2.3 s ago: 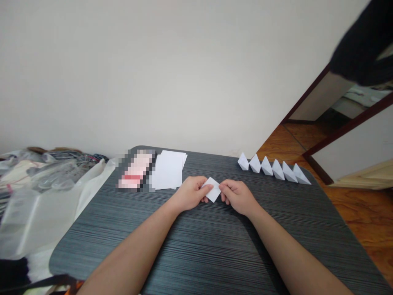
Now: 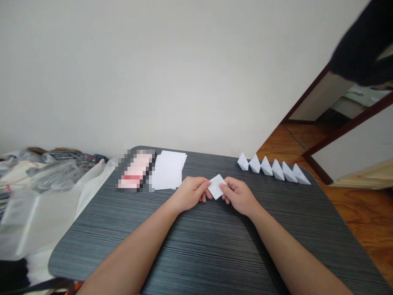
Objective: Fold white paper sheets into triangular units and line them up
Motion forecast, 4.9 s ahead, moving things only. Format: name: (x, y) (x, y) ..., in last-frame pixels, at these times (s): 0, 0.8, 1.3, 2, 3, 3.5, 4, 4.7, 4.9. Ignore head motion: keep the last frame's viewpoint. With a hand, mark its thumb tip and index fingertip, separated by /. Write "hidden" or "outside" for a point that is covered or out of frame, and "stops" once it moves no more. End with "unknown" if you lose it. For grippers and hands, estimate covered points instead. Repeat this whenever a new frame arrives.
small folded white paper: (217, 187) (217, 188) (218, 192) (214, 190) (210, 193) (214, 184) (214, 181) (218, 188) (220, 190)
left hand: (211, 183)/(212, 195) (212, 185)/(211, 195) (214, 188)/(212, 198) (212, 186)/(210, 195) (210, 181)/(209, 193) (208, 178)/(209, 188) (206, 176)/(206, 186) (210, 180)/(207, 192) (213, 185)/(211, 196)
right hand: (221, 185)/(223, 193) (221, 187)/(224, 194) (218, 190)/(219, 196) (218, 189)/(222, 200) (219, 188)/(223, 200) (224, 181)/(225, 193) (226, 181)/(226, 192) (224, 184)/(218, 175) (224, 186)/(218, 185)

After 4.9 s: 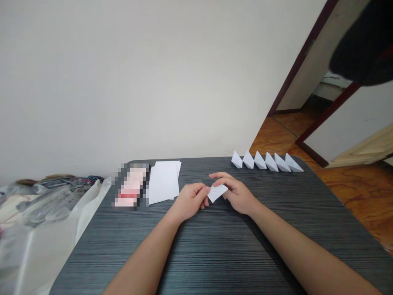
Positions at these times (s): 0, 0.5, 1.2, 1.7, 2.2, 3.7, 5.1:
small folded white paper: (217, 193) (211, 197) (211, 197) (207, 193) (207, 193) (208, 189) (210, 189)
left hand: (210, 189)/(210, 200) (205, 186)/(210, 195) (210, 191)/(211, 198) (208, 187)/(208, 193) (207, 187)/(208, 192) (211, 193)/(213, 194) (211, 193)/(214, 195)
right hand: (220, 188)/(214, 188) (215, 192)/(212, 187) (216, 190)/(208, 187) (217, 190)/(212, 189) (214, 197)/(207, 194) (215, 191)/(216, 194) (215, 190)/(217, 193)

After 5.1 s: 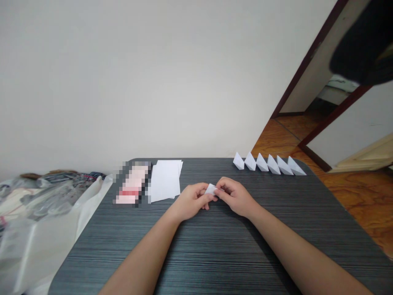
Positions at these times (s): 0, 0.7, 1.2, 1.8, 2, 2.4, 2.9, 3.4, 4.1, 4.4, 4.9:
left hand: (213, 193)/(216, 196) (210, 188)/(211, 198) (210, 188)/(210, 199) (211, 188)/(211, 200) (209, 187)/(210, 200) (209, 187)/(210, 198) (208, 187)/(209, 198) (209, 187)/(210, 199) (212, 191)/(210, 200) stops
right hand: (217, 191)/(218, 194) (216, 192)/(212, 193) (216, 192)/(218, 193) (216, 192)/(215, 189) (217, 190)/(215, 188) (218, 188)/(221, 201) (217, 191)/(219, 200) (217, 190)/(219, 199) (216, 194)/(216, 202) (216, 193)/(218, 203) (219, 190)/(215, 196)

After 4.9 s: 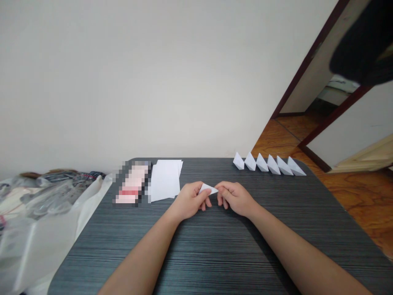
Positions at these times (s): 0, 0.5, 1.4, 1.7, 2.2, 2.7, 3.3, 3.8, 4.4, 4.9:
small folded white paper: (209, 189) (209, 189) (208, 189) (209, 188) (211, 185) (212, 182) (212, 183) (213, 182) (210, 191) (210, 192)
left hand: (211, 189)/(209, 199) (212, 189)/(211, 199) (214, 192)/(210, 200) (213, 192)/(212, 199) (211, 189)/(210, 195) (209, 188)/(209, 191) (206, 185)/(205, 192) (206, 185)/(205, 192) (210, 187)/(210, 193) (210, 188)/(210, 198)
right hand: (218, 189)/(214, 196) (217, 191)/(219, 203) (216, 193)/(217, 203) (217, 190)/(217, 199) (219, 187)/(219, 195) (220, 185)/(221, 193) (220, 184)/(221, 193) (221, 184)/(221, 191) (217, 192)/(218, 200) (216, 193)/(219, 203)

